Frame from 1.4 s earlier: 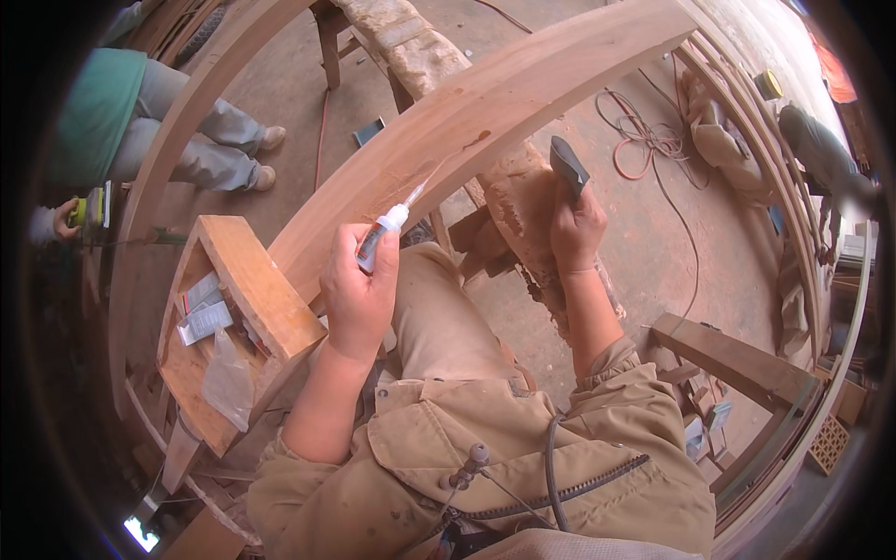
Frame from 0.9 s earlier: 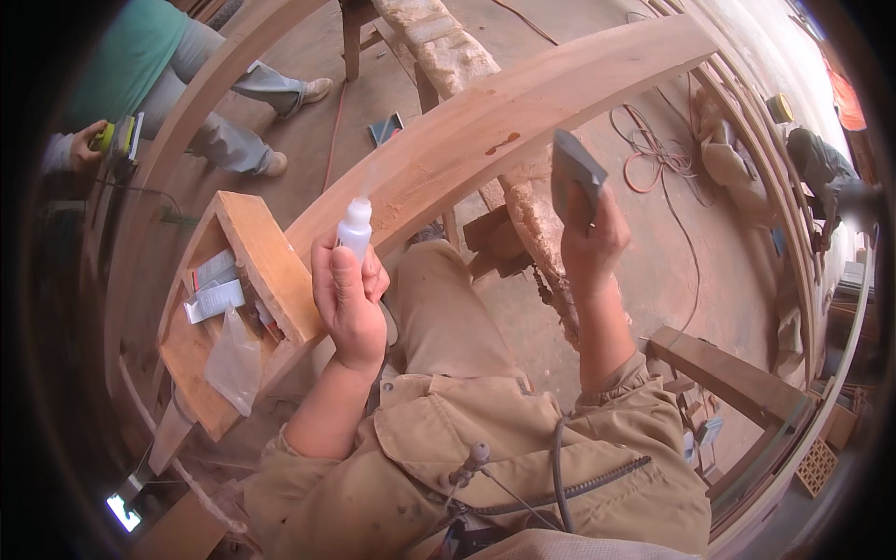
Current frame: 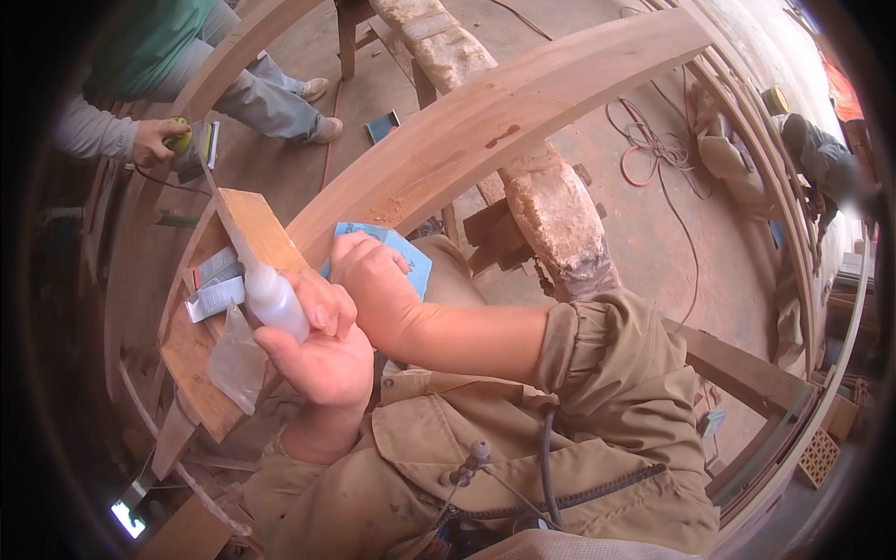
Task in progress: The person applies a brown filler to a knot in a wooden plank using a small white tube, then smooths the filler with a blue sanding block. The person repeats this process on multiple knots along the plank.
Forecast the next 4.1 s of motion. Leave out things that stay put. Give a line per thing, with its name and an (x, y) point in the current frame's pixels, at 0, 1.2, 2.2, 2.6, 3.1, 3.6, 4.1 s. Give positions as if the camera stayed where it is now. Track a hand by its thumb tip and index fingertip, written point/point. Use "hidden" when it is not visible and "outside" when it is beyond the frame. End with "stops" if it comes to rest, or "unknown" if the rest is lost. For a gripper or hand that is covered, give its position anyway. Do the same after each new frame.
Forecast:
small white glue bottle with long nozzle: (274, 298) (294, 286) (297, 285) (301, 281) (299, 281) (303, 284) (320, 254)
blue folded sandpaper: (389, 255) (503, 84) (516, 113) (545, 131) (538, 140) (565, 123) (562, 125)
left hand: (243, 344)/(289, 268) (265, 321)/(306, 271) (269, 320)/(305, 268) (273, 313)/(310, 269) (271, 316)/(313, 260) (277, 317)/(314, 265) (298, 271)/(327, 254)
right hand: (369, 267)/(376, 253) (514, 79)/(492, 79) (519, 131)/(485, 121) (534, 143)/(507, 119) (535, 163)/(506, 136) (560, 141)/(538, 108) (550, 141)/(532, 111)

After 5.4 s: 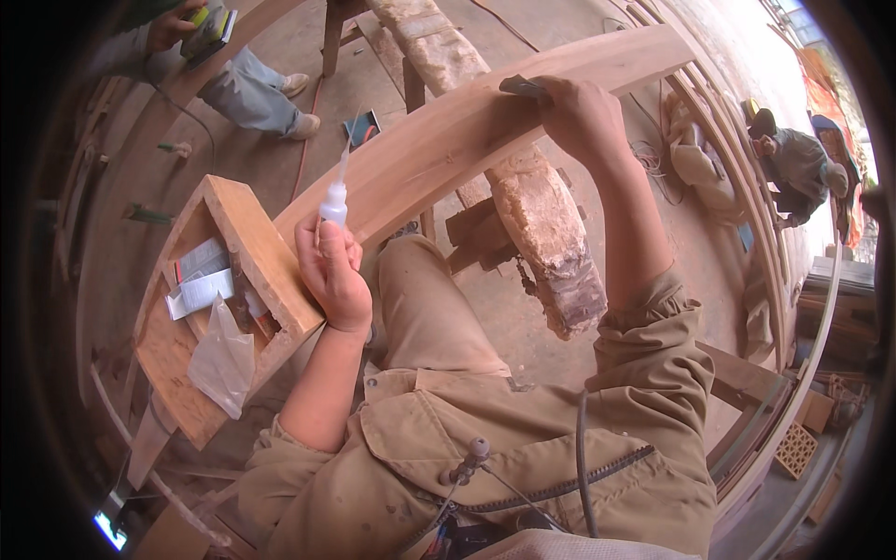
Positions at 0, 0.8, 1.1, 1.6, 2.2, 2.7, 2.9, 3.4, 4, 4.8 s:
small white glue bottle with long nozzle: (333, 211) (332, 217) (321, 225) (320, 224) (327, 226) (337, 225) (336, 226) (337, 227) (324, 228) (332, 225)
blue folded sandpaper: (526, 88) (503, 142) (381, 205) (507, 96) (513, 156) (531, 150) (538, 142) (497, 168) (538, 135) (519, 145)
left hand: (324, 219)/(334, 213) (318, 227)/(332, 221) (303, 233)/(328, 235) (308, 231)/(327, 220) (313, 234)/(328, 225) (323, 237)/(339, 229) (325, 237)/(342, 229) (322, 237)/(337, 233) (316, 234)/(329, 227) (318, 234)/(336, 230)
right hand: (553, 97)/(534, 92) (515, 126)/(482, 135) (425, 206)/(416, 192) (530, 114)/(515, 107) (515, 172)/(483, 146) (521, 173)/(500, 137) (530, 164)/(511, 131) (494, 179)/(478, 148) (517, 156)/(503, 127) (499, 164)/(485, 139)

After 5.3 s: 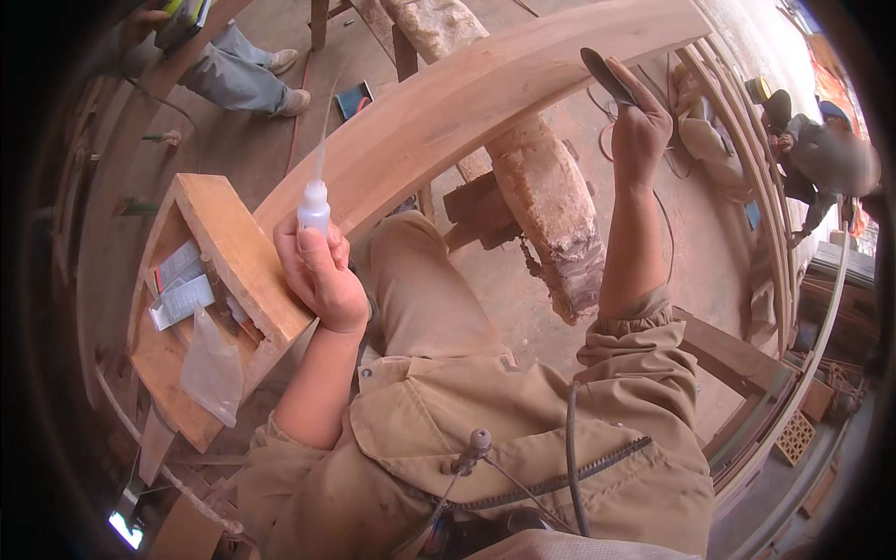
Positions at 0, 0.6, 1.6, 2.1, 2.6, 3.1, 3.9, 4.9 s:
small white glue bottle with long nozzle: (314, 213) (309, 215) (312, 224) (318, 225) (324, 222) (325, 223) (396, 262) (398, 322)
blue folded sandpaper: (608, 77) (539, 112) (520, 117) (552, 104) (535, 109) (502, 131) (436, 153) (353, 196)
left hand: (299, 225)/(318, 213) (297, 223)/(313, 207) (296, 238)/(315, 218) (301, 239)/(316, 214) (308, 238)/(326, 219) (310, 238)/(328, 227) (378, 292)/(388, 251) (392, 349)/(388, 313)
right hand: (616, 98)/(601, 61) (520, 134)/(503, 105) (511, 125)/(501, 103) (514, 117)/(504, 95) (505, 121)/(505, 102) (497, 141)/(489, 121) (428, 174)/(413, 145) (368, 199)/(336, 193)

